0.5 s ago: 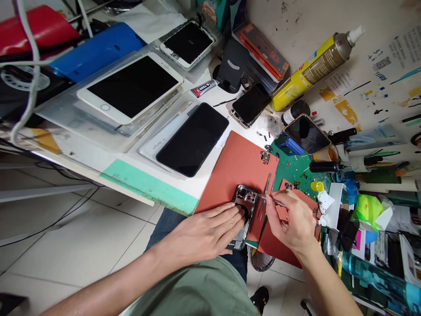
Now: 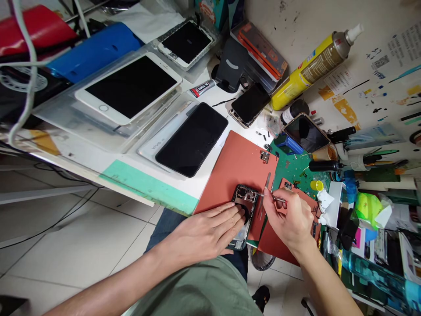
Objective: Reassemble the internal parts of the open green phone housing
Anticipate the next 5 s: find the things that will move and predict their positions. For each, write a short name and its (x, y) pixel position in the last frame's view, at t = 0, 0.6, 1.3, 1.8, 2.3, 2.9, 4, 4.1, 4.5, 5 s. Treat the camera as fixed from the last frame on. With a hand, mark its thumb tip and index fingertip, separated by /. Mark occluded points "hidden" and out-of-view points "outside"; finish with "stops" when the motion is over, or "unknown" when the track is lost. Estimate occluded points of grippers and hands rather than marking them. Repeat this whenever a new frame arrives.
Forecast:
silver screwdriver with red cap: (273, 199) (310, 215) (246, 158) (263, 167) (263, 167) (229, 160) (191, 167) stops
left hand: (237, 249)/(243, 220) (236, 248)/(244, 219) (214, 249)/(224, 253) unknown
right hand: (269, 191)/(272, 198) (290, 208)/(303, 211) (247, 161)/(238, 159) (315, 219)/(306, 216) unknown

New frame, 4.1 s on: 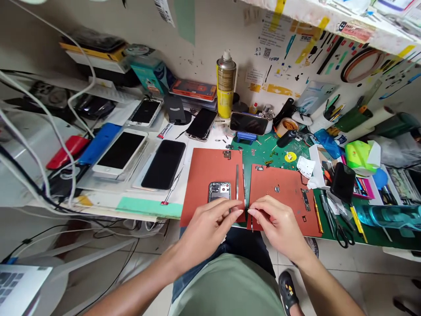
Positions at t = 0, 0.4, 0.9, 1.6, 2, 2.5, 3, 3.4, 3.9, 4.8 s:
small black flex cable part: hidden hidden hidden hidden (261, 187) (261, 187) (257, 181) (250, 209) (245, 224) (252, 235)
left hand: (238, 210)/(243, 206) (237, 212)/(246, 209) (232, 208)/(238, 207) (218, 199)/(227, 197) (243, 189)/(245, 190) (262, 179)/(258, 187) (263, 175)/(258, 181) (259, 216)/(248, 222) (256, 232)/(248, 230) (248, 239)/(249, 240)
right hand: (253, 209)/(248, 215) (249, 210)/(242, 215) (255, 209)/(250, 217) (243, 214)/(238, 224) (259, 216)/(254, 223) (266, 224)/(259, 234) (267, 226)/(259, 237) (267, 220)/(258, 218) (256, 227)/(246, 231) (256, 243)/(254, 247)

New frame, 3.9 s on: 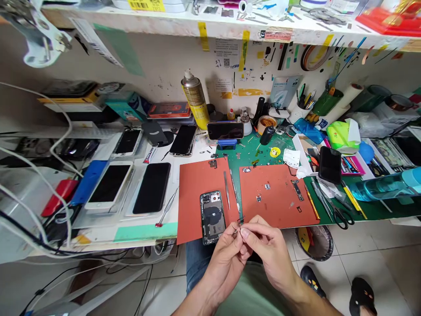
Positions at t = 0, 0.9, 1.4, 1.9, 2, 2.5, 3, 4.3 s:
open phone housing: (212, 217) (212, 217) (213, 218) (212, 225) (206, 222) (207, 209) (197, 215) (196, 213)
small black flex cable part: (239, 228) (247, 238) (261, 237) (265, 230) (265, 229) (245, 230) (207, 221) (202, 220)
left hand: (244, 234)/(241, 234) (237, 244)/(242, 243) (215, 223)/(232, 225) (205, 226)/(219, 219) (198, 231)/(211, 216) (203, 222)/(196, 200) (195, 239)/(177, 220) (193, 237)/(184, 223)
right hand: (242, 230)/(235, 235) (242, 246)/(243, 250) (258, 244)/(254, 243) (264, 238)/(261, 239) (263, 237)/(261, 239) (236, 239)/(240, 243) (192, 223)/(197, 227) (188, 221)/(191, 228)

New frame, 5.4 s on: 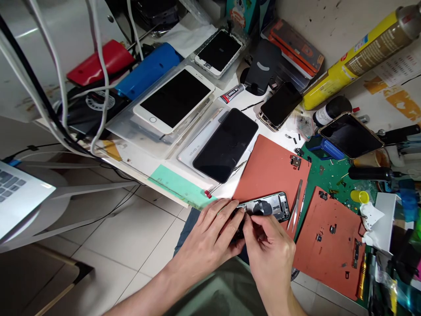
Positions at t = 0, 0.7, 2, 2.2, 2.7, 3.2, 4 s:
right hand: (253, 217)/(248, 225) (253, 217)/(248, 222) (251, 216)/(246, 224) (250, 219)/(248, 221) (254, 216)/(247, 217) stops

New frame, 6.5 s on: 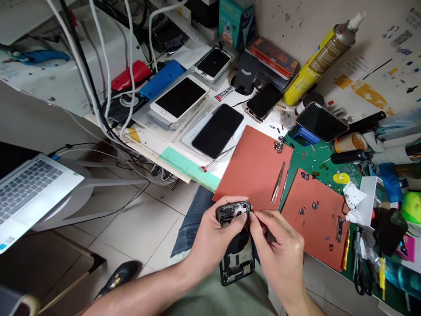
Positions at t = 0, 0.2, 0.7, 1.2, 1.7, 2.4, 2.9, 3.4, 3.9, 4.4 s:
open phone housing: (236, 243) (236, 242) (239, 239) (239, 239) (240, 240) (239, 236) (240, 235) (240, 237) (249, 215) (251, 195)
left hand: (248, 214)/(246, 204) (248, 214)/(248, 204) (249, 215)/(250, 207) (248, 214)/(250, 207) (251, 214)/(251, 207) (251, 212)/(253, 204) (252, 214)/(254, 204) (255, 214)/(253, 203) (276, 194)/(259, 175) (255, 177)/(249, 162)
right hand: (256, 218)/(248, 217) (255, 218)/(249, 216) (258, 216)/(251, 216) (258, 218)/(249, 217) (259, 215)/(249, 214) (259, 215)/(249, 213) (257, 213)/(250, 214) (258, 212)/(250, 212) (271, 189)/(262, 184) (271, 178)/(266, 180)

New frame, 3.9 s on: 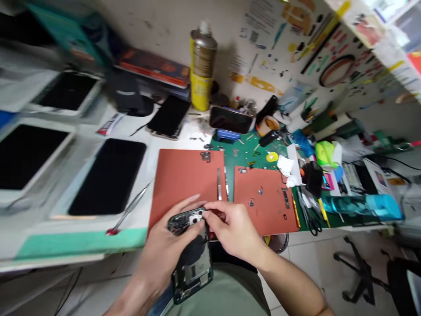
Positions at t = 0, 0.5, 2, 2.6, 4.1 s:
open phone housing: (191, 255) (189, 229) (189, 220) (190, 219) (189, 210)
left hand: (208, 216)/(197, 198) (179, 212)/(172, 196) (189, 217)/(195, 204) (193, 215)/(198, 200) (180, 215)/(192, 199)
right hand: (206, 212)/(197, 210) (207, 196)/(201, 203) (203, 192)/(200, 191) (202, 191)/(199, 192) (127, 239)/(121, 243)

